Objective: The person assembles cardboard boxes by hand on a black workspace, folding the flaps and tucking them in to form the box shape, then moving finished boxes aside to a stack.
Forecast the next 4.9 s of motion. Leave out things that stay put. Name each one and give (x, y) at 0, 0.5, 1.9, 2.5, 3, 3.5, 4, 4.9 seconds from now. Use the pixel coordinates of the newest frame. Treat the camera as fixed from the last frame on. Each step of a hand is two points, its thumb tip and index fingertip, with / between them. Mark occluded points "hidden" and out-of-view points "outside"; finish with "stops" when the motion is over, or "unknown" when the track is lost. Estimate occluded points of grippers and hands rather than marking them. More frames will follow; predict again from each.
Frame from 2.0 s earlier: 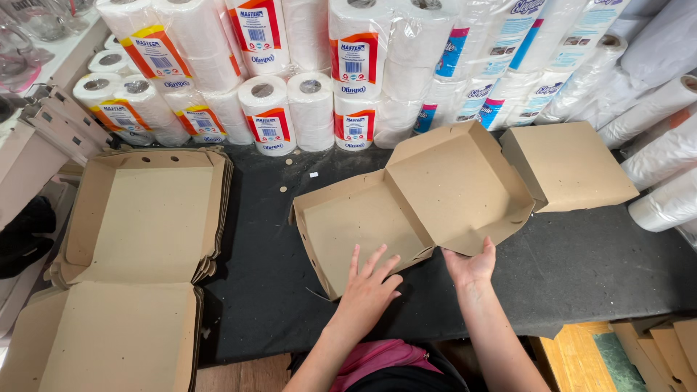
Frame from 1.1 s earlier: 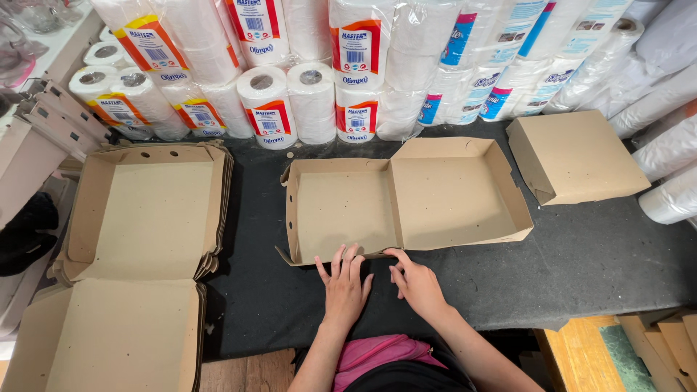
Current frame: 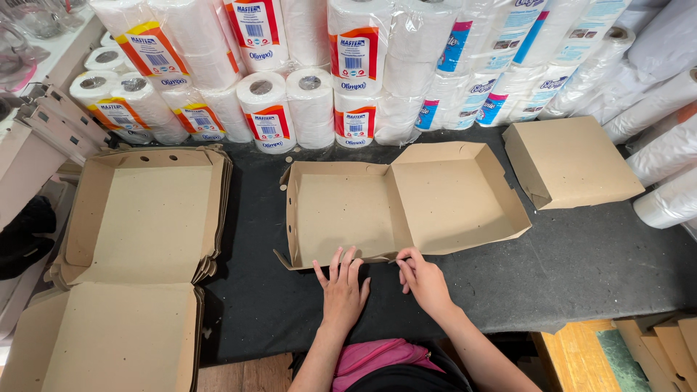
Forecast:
brown cardboard box: (401, 206) (393, 211) (343, 212) (345, 211) (343, 212) (365, 220) (372, 163) (339, 207)
left hand: (366, 278)/(361, 264) (340, 269)/(347, 268) (374, 270)/(372, 259) (373, 269)/(370, 258) (370, 257)/(363, 260) (397, 161)/(393, 159) (321, 76)/(306, 68) (246, 288)/(275, 259)
right hand: (400, 264)/(398, 265) (454, 257)/(460, 252) (449, 250)/(448, 245) (477, 238)/(468, 245) (463, 218)/(463, 203) (491, 231)/(490, 214) (481, 265)/(523, 215) (408, 272)/(403, 262)

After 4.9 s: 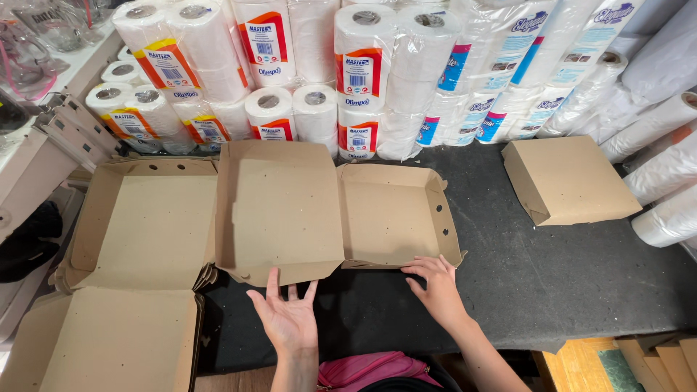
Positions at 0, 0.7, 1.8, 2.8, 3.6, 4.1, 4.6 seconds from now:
brown cardboard box: (339, 216) (332, 219) (380, 232) (381, 238) (378, 237) (289, 269) (124, 286)
left hand: (245, 291)/(275, 265) (342, 263)/(344, 267) (315, 289)/(314, 290) (249, 285)/(261, 283) (252, 271)/(259, 259) unknown
right hand: (406, 281)/(401, 272) (425, 269)/(427, 273) (493, 264)/(495, 271) (350, 352)/(345, 332) (469, 282)/(469, 288) (416, 257)/(415, 236) (236, 209)/(228, 191)

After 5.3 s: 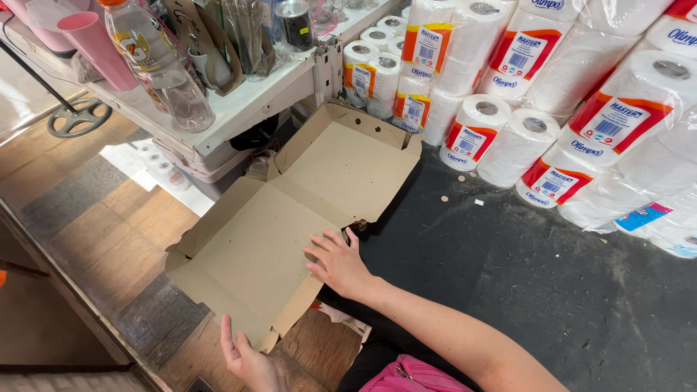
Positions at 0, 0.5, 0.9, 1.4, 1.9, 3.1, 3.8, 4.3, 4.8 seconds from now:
brown cardboard box: outside outside outside outside outside outside (572, 265) (563, 288) (573, 287)
left hand: (241, 334)/(227, 316) (244, 336)/(226, 321) (251, 334)/(235, 318) (287, 308)/(264, 295) (517, 332)/(527, 324) (522, 339)/(527, 319) (521, 286)/(549, 282) (501, 280)/(513, 232) (545, 298)/(579, 304)
right hand: (309, 266)/(305, 253) (323, 265)/(327, 234) (324, 284)/(322, 260) (463, 311)/(455, 298) outside outside (605, 355)/(652, 369) (596, 336)/(635, 301) (611, 338)/(647, 300)

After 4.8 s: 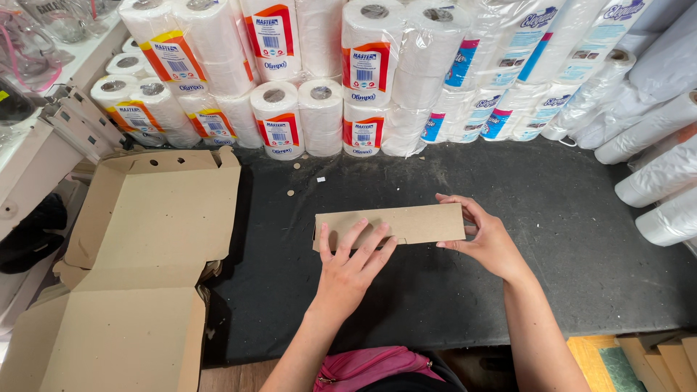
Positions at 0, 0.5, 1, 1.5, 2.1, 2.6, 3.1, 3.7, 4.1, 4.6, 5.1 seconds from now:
brown cardboard box: (389, 225) (388, 222) (383, 206) (379, 200) (376, 193) (377, 192) (378, 190) (381, 195) (381, 191) (379, 224) (431, 207)
left hand: (375, 247)/(396, 239) (384, 249)/(405, 237) (392, 237)/(398, 209) (395, 255)/(396, 231) (361, 250)/(341, 218) (362, 251)/(342, 219) (358, 247)/(338, 215) (336, 222)/(332, 239) (300, 207)/(310, 224) (354, 303)/(351, 285) (342, 278)/(351, 285)
right hand: (434, 245)/(442, 202) (431, 246)/(441, 200) (438, 242)/(441, 200) (421, 211)/(423, 177) (429, 203)/(426, 182) (441, 205)/(439, 216) (475, 195)/(461, 203) (482, 198)/(467, 220) (492, 201)/(476, 222) (417, 185)/(428, 180) (503, 193)/(501, 187)

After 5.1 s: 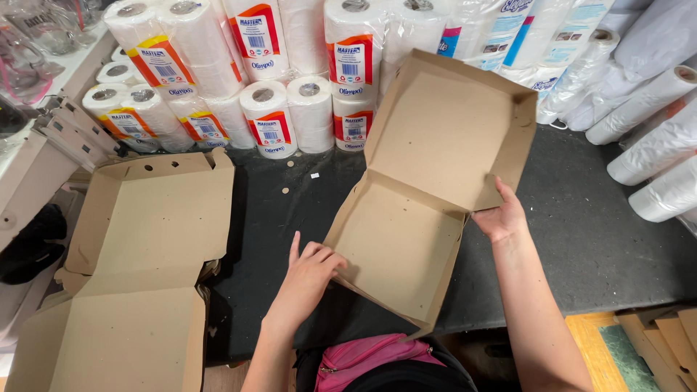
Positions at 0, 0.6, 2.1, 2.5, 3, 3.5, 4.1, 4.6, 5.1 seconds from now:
brown cardboard box: (419, 194) (403, 203) (399, 202) (398, 202) (397, 202) (404, 202) (343, 210) (331, 211) (333, 213)
left hand: (336, 269)/(345, 275) (370, 266)/(374, 263) (376, 273)/(381, 253) (376, 271)/(381, 248) (376, 271)/(381, 246) (364, 263)/(374, 241) (292, 265)/(295, 263) (380, 272)/(378, 262) (379, 261)/(377, 252)
right hand: (491, 178)/(489, 172) (454, 226)/(444, 225) (398, 253)/(397, 249) (392, 258)/(385, 255) (393, 255)/(386, 256) (450, 257)/(463, 230) (412, 252)/(413, 249) (422, 254)/(431, 247) (437, 245)/(440, 239)

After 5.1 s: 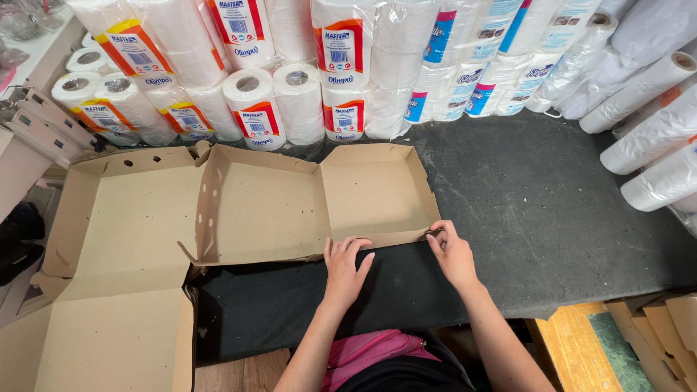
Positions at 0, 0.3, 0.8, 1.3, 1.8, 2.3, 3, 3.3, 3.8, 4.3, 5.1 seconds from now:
brown cardboard box: (325, 206) (325, 204) (323, 204) (328, 199) (348, 206) (328, 138) (328, 192) (329, 198) (327, 197) (344, 197) (383, 205)
left hand: (372, 254)/(371, 245) (372, 253)/(371, 244) (372, 254)/(369, 252) (348, 205)/(344, 211) (381, 141)/(376, 128) (271, 76)/(241, 70) (244, 254)/(270, 241) (332, 255)/(322, 244) (335, 239)/(338, 242) (349, 244)/(351, 243) (286, 269)/(289, 264)
right hand: (431, 237)/(435, 231) (424, 241)/(422, 238) (452, 216)/(453, 224) (464, 211)/(463, 196) (501, 218)/(500, 201) (434, 253)/(405, 241) (392, 253)/(386, 246) (396, 249)/(389, 246) (409, 240)/(401, 241) (430, 241)/(420, 240) (398, 256)/(388, 246)

